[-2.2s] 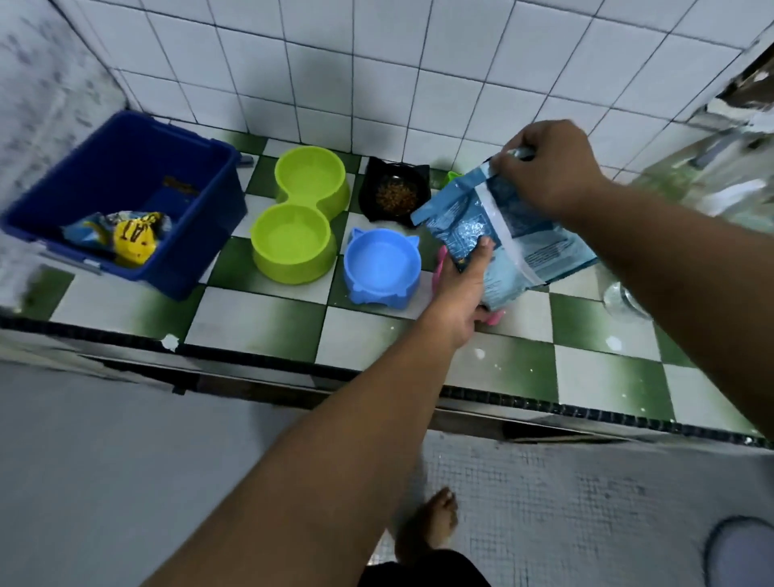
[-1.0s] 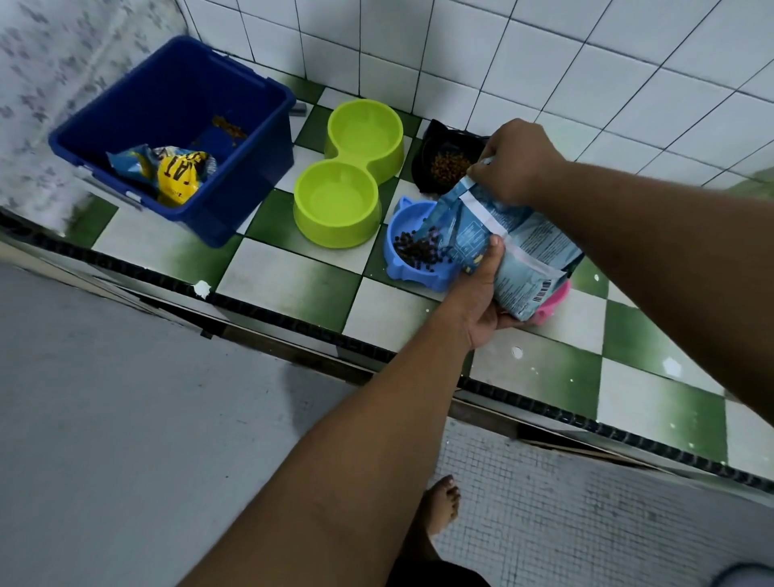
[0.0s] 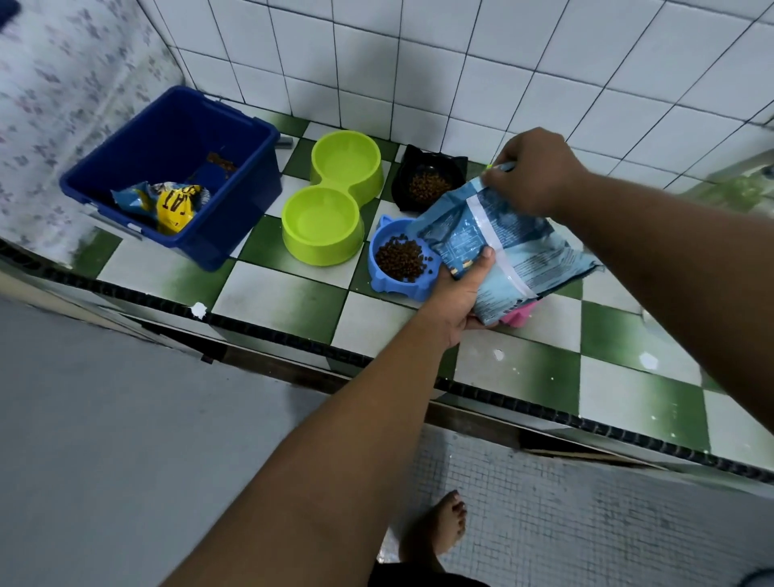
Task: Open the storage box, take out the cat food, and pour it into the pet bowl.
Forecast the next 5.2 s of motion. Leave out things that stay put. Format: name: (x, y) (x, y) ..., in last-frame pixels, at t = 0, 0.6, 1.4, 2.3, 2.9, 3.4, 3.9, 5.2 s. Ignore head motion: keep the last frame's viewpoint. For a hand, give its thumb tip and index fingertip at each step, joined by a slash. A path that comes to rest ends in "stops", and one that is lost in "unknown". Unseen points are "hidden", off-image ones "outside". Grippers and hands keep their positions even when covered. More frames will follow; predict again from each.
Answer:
light blue cat food bag: (498, 246) (529, 243) (590, 293) (591, 288) (597, 283) (601, 291) (617, 295) (585, 255)
left hand: (497, 244)/(477, 257) (511, 254)/(492, 241) (596, 304)/(586, 311) (584, 281)/(602, 308) (586, 274)/(613, 304) (592, 287)/(601, 311) (607, 297)/(579, 300) (563, 279)/(548, 239)
right hand: (485, 166)/(493, 175) (543, 156)/(552, 166) (577, 213)/(588, 222) (567, 206)/(579, 210) (572, 203)/(585, 207) (587, 211)/(596, 217) (626, 218)/(630, 226) (667, 213)/(657, 227)

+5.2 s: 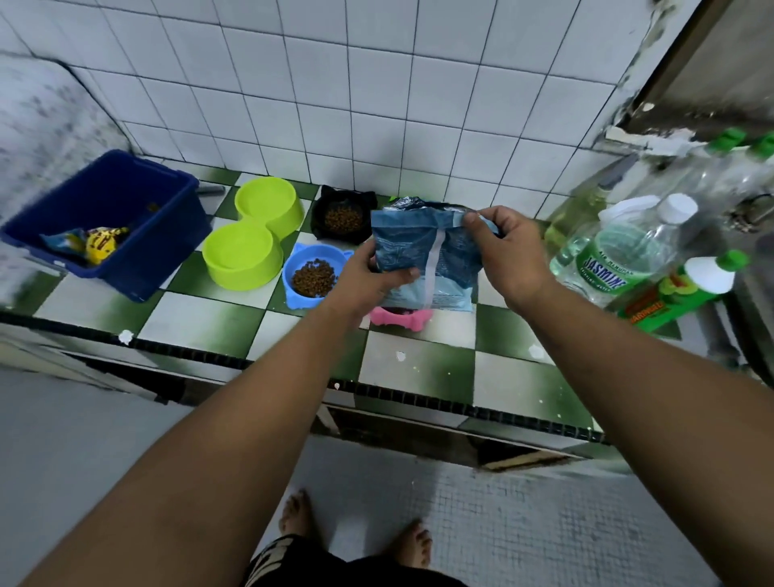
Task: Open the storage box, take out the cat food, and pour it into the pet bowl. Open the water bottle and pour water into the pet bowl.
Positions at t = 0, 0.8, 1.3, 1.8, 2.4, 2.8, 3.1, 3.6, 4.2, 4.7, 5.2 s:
light blue cat food bag: (426, 254) (300, 177) (180, 158) (158, 197) (158, 219) (179, 223) (183, 223) (167, 220) (146, 220) stops
left hand: (417, 277)/(404, 245) (242, 167)/(244, 159) (102, 130)/(101, 112) (93, 177)/(93, 163) (90, 205)/(103, 173) (109, 235)/(133, 234) (111, 226)/(134, 223) (102, 194)/(111, 187) (139, 189)/(155, 184) (188, 200)/(199, 187) (222, 208)/(232, 198)
right hand: (469, 214)/(466, 226) (269, 116)/(270, 132) (105, 83)/(118, 99) (91, 153)/(93, 154) (113, 215)/(111, 219) (114, 224)/(122, 207) (107, 229)/(127, 224) (95, 214)/(110, 202) (130, 211)/(127, 182) (191, 205)/(205, 202) (240, 210)/(250, 205)

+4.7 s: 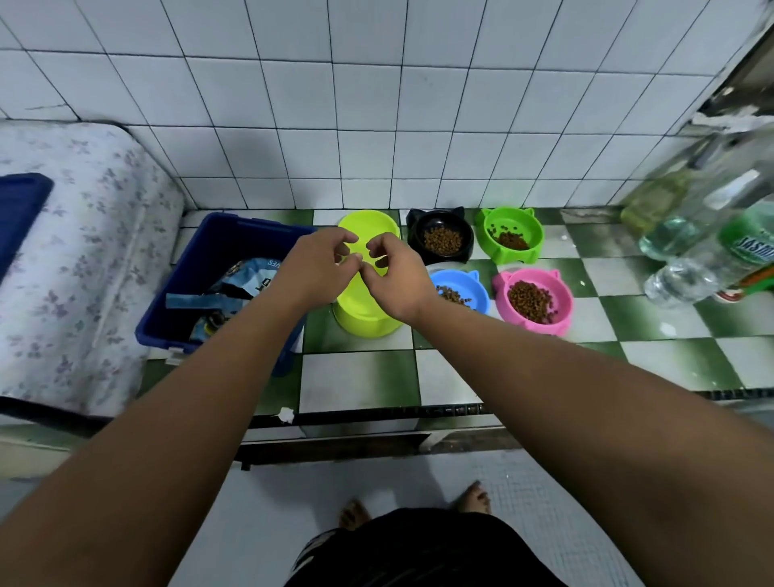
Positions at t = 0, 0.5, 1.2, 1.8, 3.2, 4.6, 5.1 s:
clear water bottle with green label: (723, 254) (723, 254) (723, 254) (726, 244) (717, 243) stops
white bottle cap: outside outside outside outside outside outside (694, 319)
left hand: (356, 257)/(355, 239) (394, 257)/(393, 245) (636, 248)/(631, 242) outside/(757, 210) outside/(753, 221) outside/(745, 219) outside/(736, 219)
right hand: (362, 261)/(370, 255) (416, 257)/(421, 249) (681, 250)/(688, 245) outside outside outside (699, 322)/(698, 317)

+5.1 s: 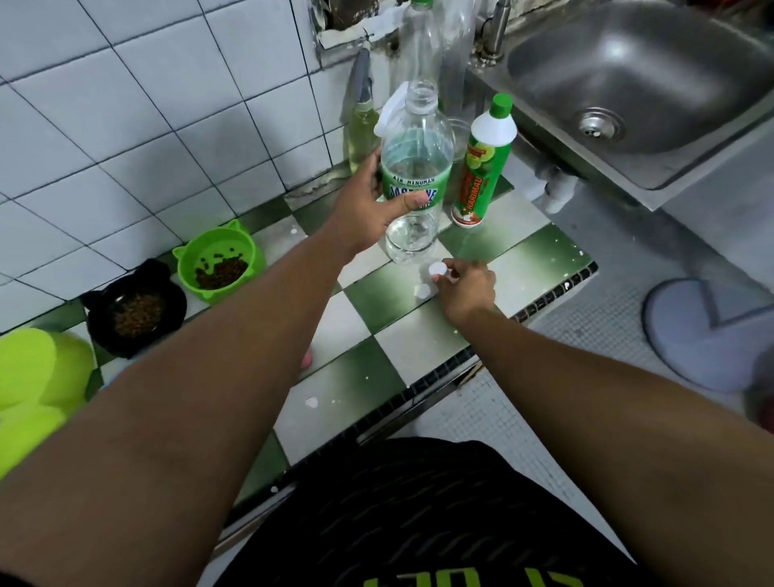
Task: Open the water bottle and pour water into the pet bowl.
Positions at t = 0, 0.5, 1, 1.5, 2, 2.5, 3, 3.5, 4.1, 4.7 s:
clear water bottle with green label: (415, 178) (415, 175) (417, 174) (357, 161) (163, 230) (35, 314) (41, 321) (62, 314) stops
left hand: (435, 200)/(397, 156) (425, 203)/(396, 156) (446, 196)/(398, 138) (382, 157)/(332, 144) (172, 206)/(139, 216) (29, 298)/(32, 301) outside/(60, 316) (44, 304)/(89, 308) stops
right hand: (437, 274)/(441, 264) (429, 291)/(441, 275) (406, 254)/(436, 206) (365, 251)/(400, 192) (253, 288)/(267, 218) (171, 335)/(164, 260) (163, 317)/(136, 254) (162, 307)/(133, 246) (155, 300)/(122, 243) (150, 298)/(115, 244)

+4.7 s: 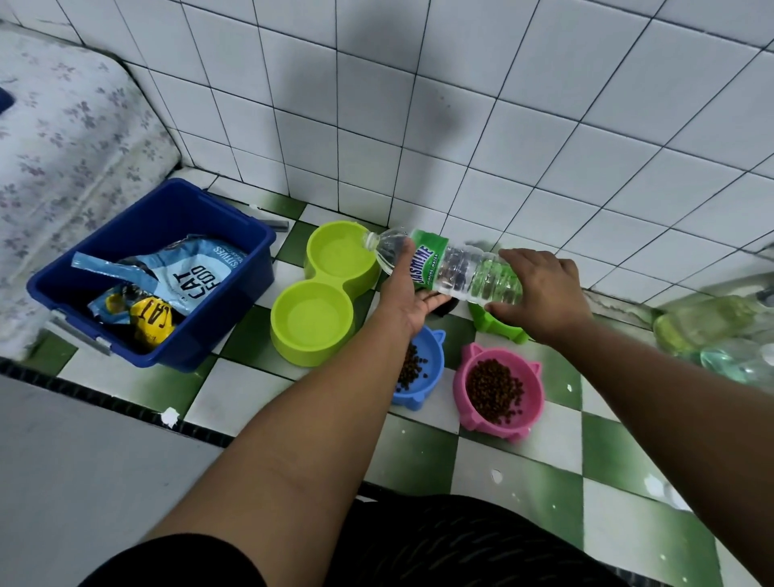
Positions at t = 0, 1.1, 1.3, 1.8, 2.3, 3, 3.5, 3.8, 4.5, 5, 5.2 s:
clear water bottle with green label: (447, 267) (444, 267) (445, 266) (450, 309) (443, 342) (448, 352) (447, 351) (445, 357) (467, 335) (595, 346) (666, 387)
left hand: (420, 243)/(430, 261) (423, 232)/(420, 259) (429, 227)/(404, 252) (433, 273)/(415, 285) (406, 310)/(416, 324) (396, 318)/(415, 335) (395, 319)/(415, 336) (398, 323)/(417, 342) (455, 302)/(421, 295) (659, 367)/(590, 297) (733, 434)/(682, 348)
right hand: (488, 303)/(503, 250) (478, 315)/(501, 262) (474, 321)/(503, 270) (483, 376)/(516, 310) (502, 412)/(527, 341) (512, 416)/(532, 344) (512, 412)/(531, 342) (504, 420)/(531, 352) (484, 425)/(538, 374) (530, 441)/(611, 412) (563, 465)/(658, 456)

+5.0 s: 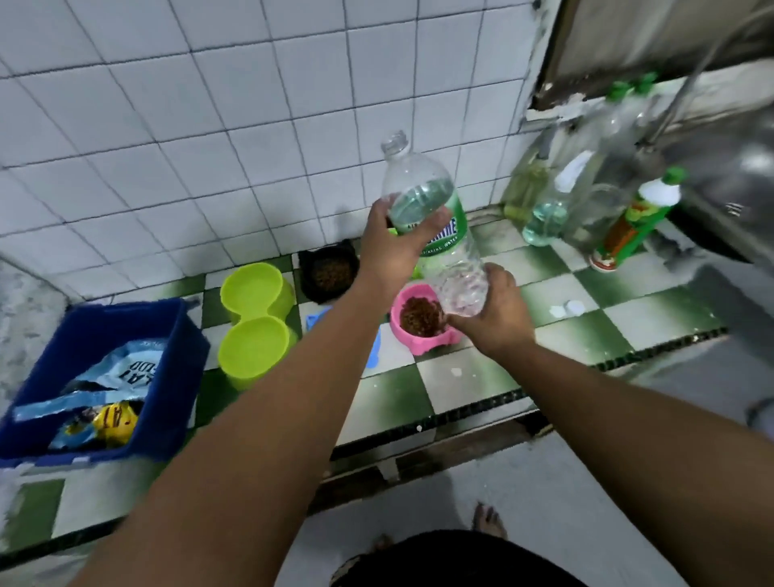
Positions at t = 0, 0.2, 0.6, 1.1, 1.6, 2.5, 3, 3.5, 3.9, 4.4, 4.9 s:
clear water bottle with green label: (435, 230) (485, 228) (566, 234) (608, 224) (596, 222) (596, 223) (593, 225) (590, 226) (591, 224) (588, 228) (594, 229)
white bottle cap: (573, 307) (573, 307) (573, 307) (573, 307) (572, 313) (630, 161) (625, 164) (624, 165) (618, 164) (621, 164) (627, 169)
left hand: (450, 210)/(412, 202) (507, 223)/(472, 199) (595, 230)/(564, 203) (633, 223)/(591, 194) (607, 234)/(584, 201) (616, 236)/(591, 204) (607, 238)/(587, 203) (609, 238)/(586, 205) (609, 238)/(584, 206) (602, 242)/(584, 207) (605, 254)/(577, 202)
right hand: (447, 319)/(482, 270) (474, 319)/(522, 277) (534, 314)/(573, 288) (586, 311)/(593, 287) (584, 315)/(573, 311) (637, 164)/(639, 144) (607, 167)/(635, 163) (605, 171)/(625, 162) (613, 173)/(622, 159) (613, 173)/(626, 162) (623, 200)/(651, 192)

